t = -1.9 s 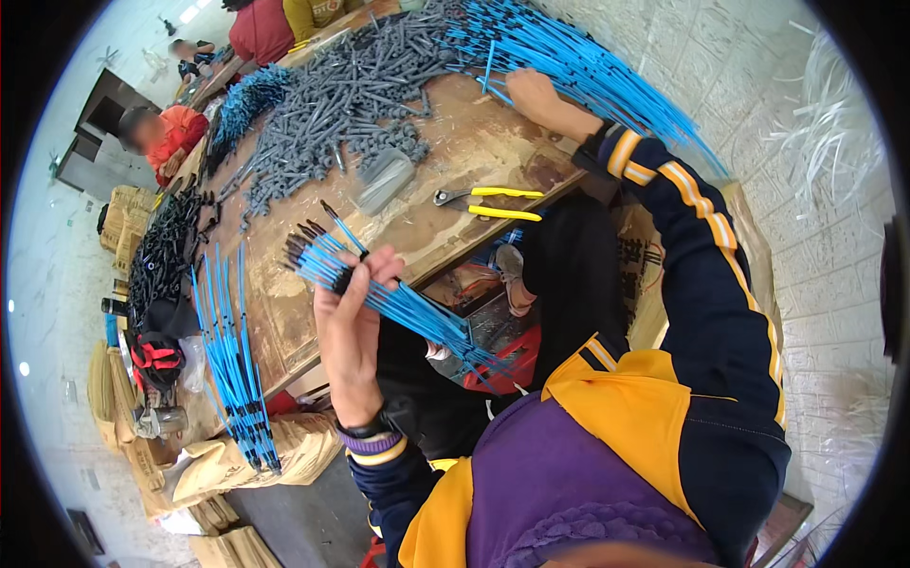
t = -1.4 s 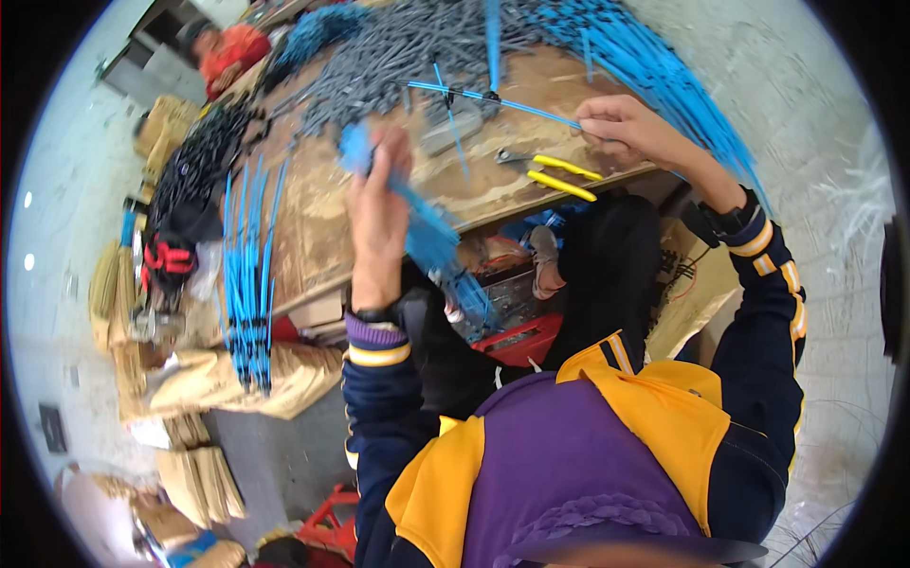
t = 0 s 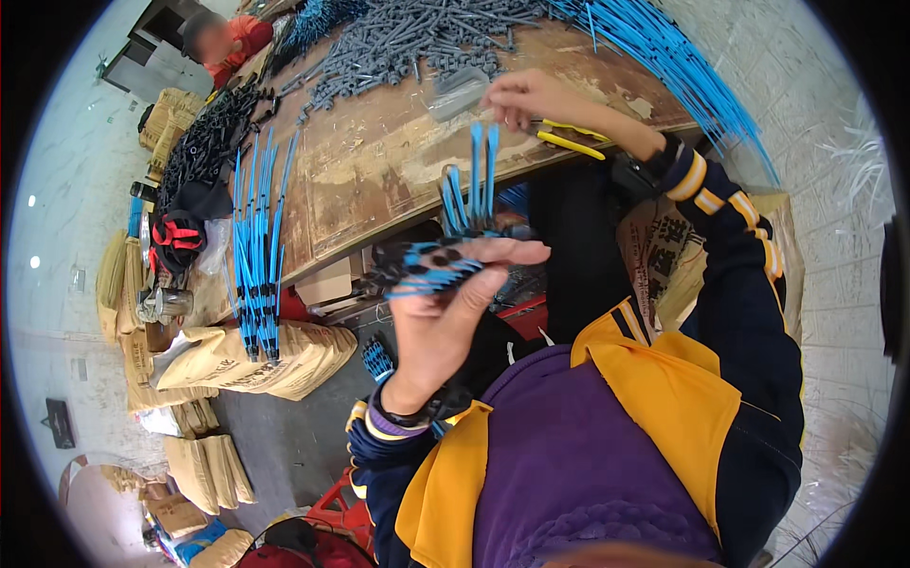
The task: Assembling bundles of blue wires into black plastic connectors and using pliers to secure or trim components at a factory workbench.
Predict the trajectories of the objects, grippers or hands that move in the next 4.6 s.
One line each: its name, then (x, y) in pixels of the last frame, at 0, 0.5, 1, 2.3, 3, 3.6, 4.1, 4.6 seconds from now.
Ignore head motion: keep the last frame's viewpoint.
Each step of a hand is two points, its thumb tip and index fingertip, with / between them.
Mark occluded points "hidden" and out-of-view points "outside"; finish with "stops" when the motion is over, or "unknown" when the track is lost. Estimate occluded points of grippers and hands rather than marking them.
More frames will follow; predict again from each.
bundle of blue ribs with black connectors: (455, 248) (473, 210) (476, 241) (500, 267) stops
left hand: (495, 276)/(502, 234) (491, 203)/(497, 191) (486, 228)/(493, 218) (512, 262)/(521, 252) (513, 263)/(522, 253) stops
right hand: (494, 97)/(486, 107) (453, 86)/(452, 84) (451, 84)/(448, 80) (540, 232)/(504, 222) (539, 235)/(507, 224) (532, 233)/(511, 225) (528, 232)/(510, 221) (528, 237)/(503, 226)

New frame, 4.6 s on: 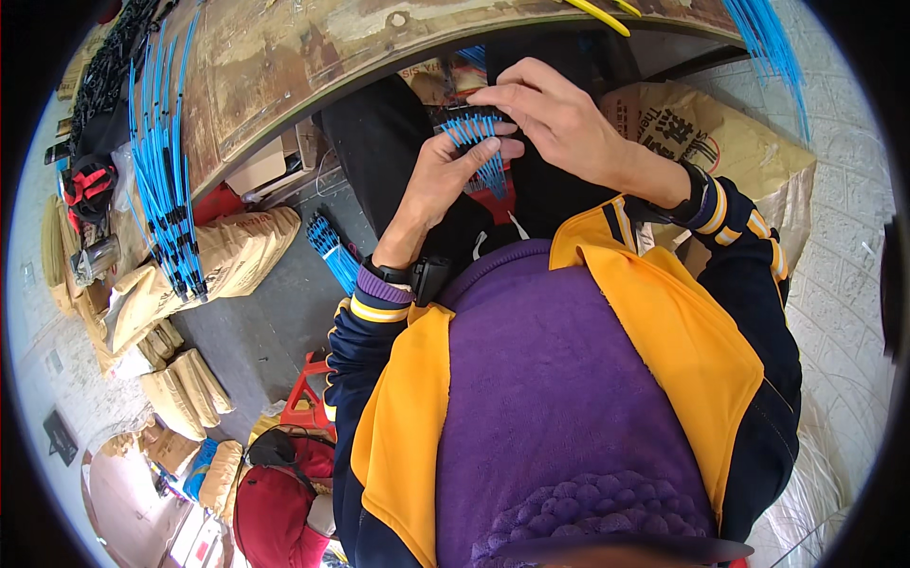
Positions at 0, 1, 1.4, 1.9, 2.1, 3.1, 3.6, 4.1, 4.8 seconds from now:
bundle of blue ribs with black connectors: (478, 145) (484, 146) (488, 146) (484, 145) (482, 146) (480, 133) (437, 37) (438, 47) (410, 34)
thin metal wire: (459, 106) (460, 108) (460, 109) (447, 109) (449, 109) (440, 104) (394, 57) (378, 53) (356, 48)
left hand: (494, 141)/(509, 129) (496, 141)/(514, 135) (501, 146)/(517, 139) (497, 147)/(508, 145) (494, 147)/(510, 141) (502, 142)/(515, 127) (478, 63)/(490, 37) (471, 60)/(487, 36) (442, 47)/(459, 30)
right hand: (513, 112)/(479, 96) (514, 108)/(483, 95) (512, 114)/(479, 95) (499, 130)/(460, 97) (505, 127)/(464, 93) (470, 46)/(448, 18) outside outside outside

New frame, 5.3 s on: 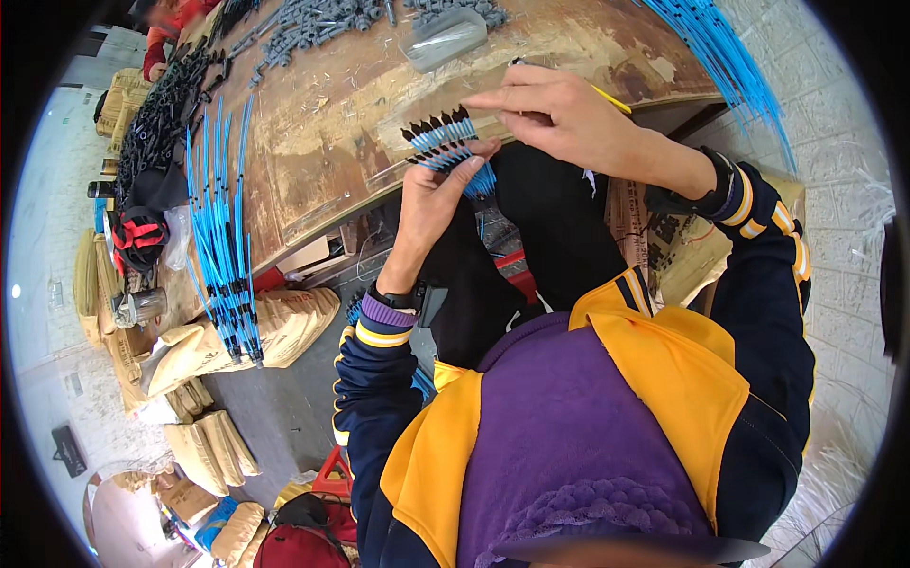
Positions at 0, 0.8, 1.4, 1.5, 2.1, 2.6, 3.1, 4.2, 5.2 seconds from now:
thin metal wire: (455, 109) (457, 104) (452, 102) (453, 102) (449, 100) (451, 101) (445, 99) stops
right hand: (512, 117)/(469, 101) (499, 100)/(466, 88) (495, 98)/(469, 91) (492, 97)/(469, 89) (489, 100)/(468, 89) (492, 99)/(470, 91) (503, 92)/(464, 86) (504, 93)/(463, 88) unknown

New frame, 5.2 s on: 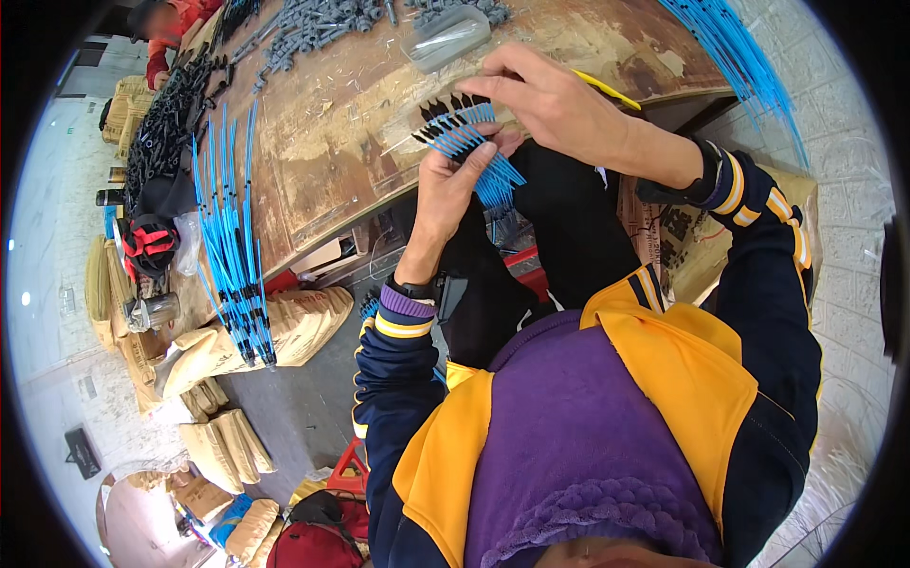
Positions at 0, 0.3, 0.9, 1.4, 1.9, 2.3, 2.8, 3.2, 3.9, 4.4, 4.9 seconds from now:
bundle of blue ribs with black connectors: (471, 143) (468, 143) (471, 147) (470, 147) (474, 146) (473, 143) (473, 143) (473, 143) (473, 146) (468, 160) (430, 137)
thin metal wire: (445, 97) (444, 96) hidden hidden hidden (478, 94) (479, 93) (475, 94) (468, 105) (468, 126) hidden

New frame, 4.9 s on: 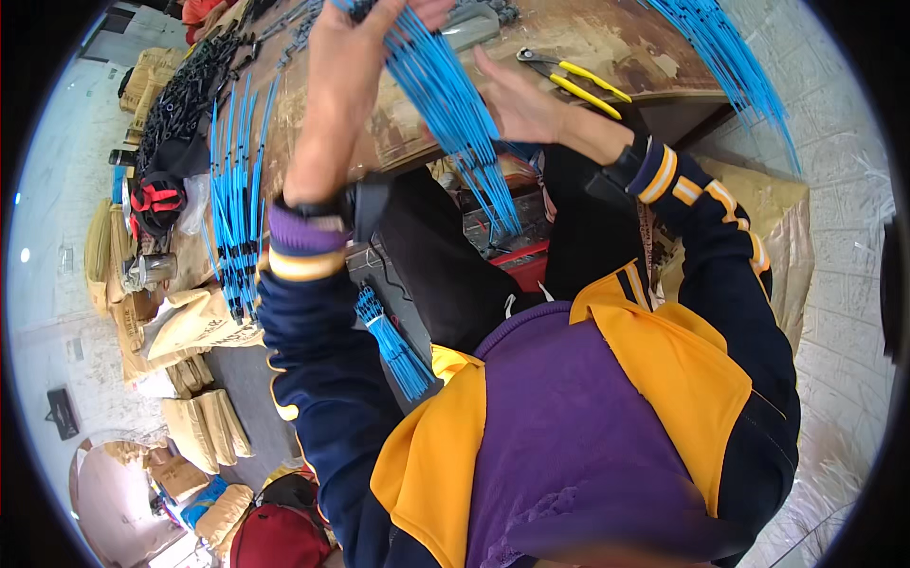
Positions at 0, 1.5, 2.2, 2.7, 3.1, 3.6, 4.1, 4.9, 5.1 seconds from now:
bundle of blue ribs with black connectors: (438, 99) (388, 165) (361, 118) (463, 176) (464, 177) (443, 129) (440, 138) (449, 152) (450, 156)
thin metal wire: hidden hidden hidden (441, 169) (437, 188) (417, 141) (397, 96) (436, 150) (437, 156)
thin metal wire: hidden hidden hidden (466, 202) (480, 214) hidden hidden (448, 176) (461, 178)
left hand: outside (325, 165)/(314, 133) (385, 122)/(408, 99) (488, 184)/(501, 170) (476, 197)/(499, 166) (466, 142)/(473, 131) (411, 166)/(403, 152) (462, 163)/(461, 123) (460, 167)/(465, 123)
right hand: (484, 48)/(432, 96) (481, 156)/(433, 193) (454, 133)/(425, 156) (524, 147)/(500, 156) (525, 168)/(510, 157) (450, 143)/(445, 135) (425, 121)/(423, 111) (456, 167)/(434, 152) (490, 51)/(476, 47)

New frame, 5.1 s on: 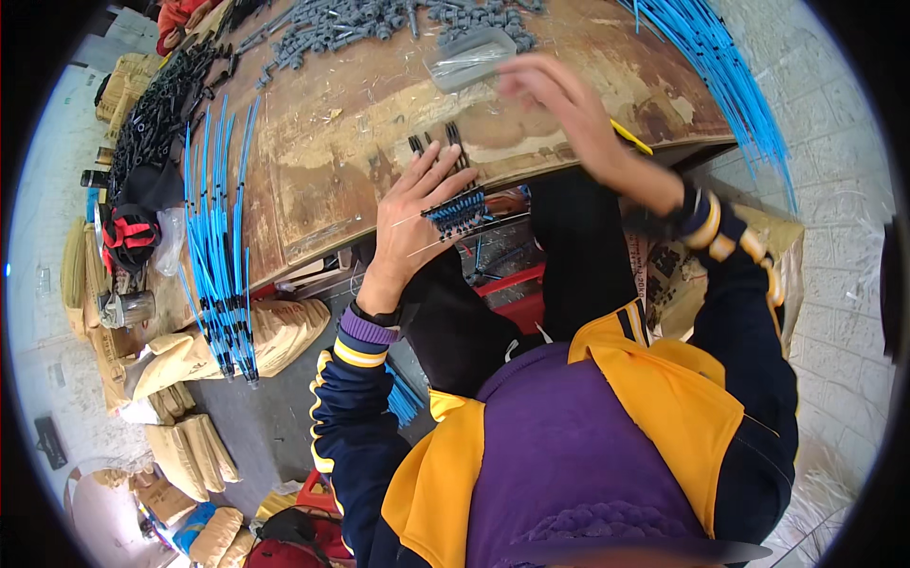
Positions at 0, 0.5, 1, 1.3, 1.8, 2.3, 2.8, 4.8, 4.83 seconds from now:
thin metal wire: (468, 233) (475, 222) (477, 228) (477, 229) (475, 233) (477, 223) stops
right hand: (511, 95)/(492, 86) (475, 54)/(472, 51) (471, 55)/(466, 51) (489, 123)/(464, 115) (487, 124)/(463, 116) (463, 121)/(442, 118) stops

